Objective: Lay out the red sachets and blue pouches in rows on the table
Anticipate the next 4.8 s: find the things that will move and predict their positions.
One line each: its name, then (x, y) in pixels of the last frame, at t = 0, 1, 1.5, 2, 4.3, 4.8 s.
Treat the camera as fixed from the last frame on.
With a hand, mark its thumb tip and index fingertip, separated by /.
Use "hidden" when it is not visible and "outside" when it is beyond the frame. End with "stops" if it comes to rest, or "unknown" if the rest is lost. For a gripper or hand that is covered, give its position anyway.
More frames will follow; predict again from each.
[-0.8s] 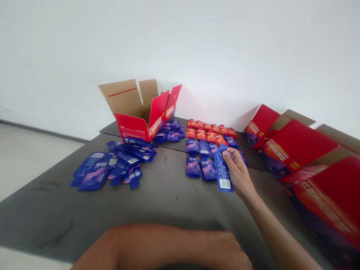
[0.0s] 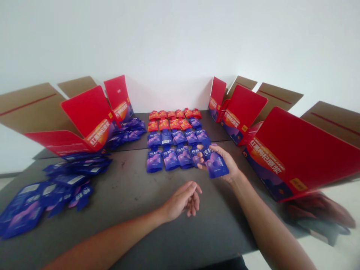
blue pouch: (215, 162) (200, 159) (198, 158) stops
left hand: (195, 183)/(200, 193) (210, 209)/(200, 210) stops
right hand: (209, 147)/(200, 150) (195, 150)/(197, 151) (195, 150)/(198, 148) (196, 150)/(199, 147) (75, 217)/(75, 202) (72, 206)/(78, 200)

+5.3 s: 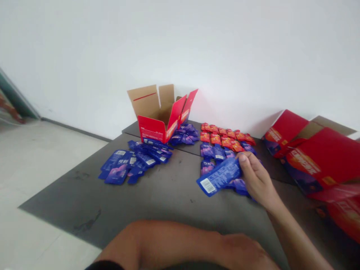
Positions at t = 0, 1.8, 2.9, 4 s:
blue pouch: (220, 175) (274, 224) (280, 197) (274, 197)
right hand: (239, 157)/(234, 164) (308, 230)/(261, 195) (278, 191)/(272, 192) (272, 193)/(276, 197)

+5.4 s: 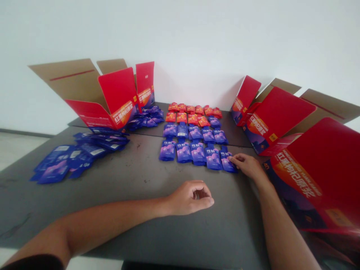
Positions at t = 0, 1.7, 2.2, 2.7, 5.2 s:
blue pouch: (228, 160) hidden hidden hidden (218, 160)
blue pouch: (55, 170) (52, 172) (19, 160) (182, 148) (162, 190)
right hand: (227, 157)/(232, 163) (49, 184)/(54, 176) (18, 165)/outside (202, 154)/(194, 149) (167, 184)/(174, 193)

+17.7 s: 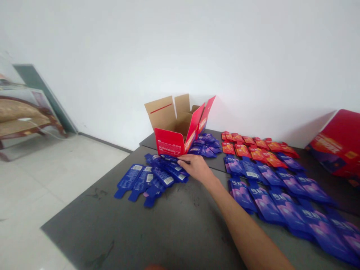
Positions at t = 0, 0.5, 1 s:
blue pouch: (170, 158) (179, 151) outside
right hand: (179, 161)/(175, 159) (190, 148)/(185, 148) outside

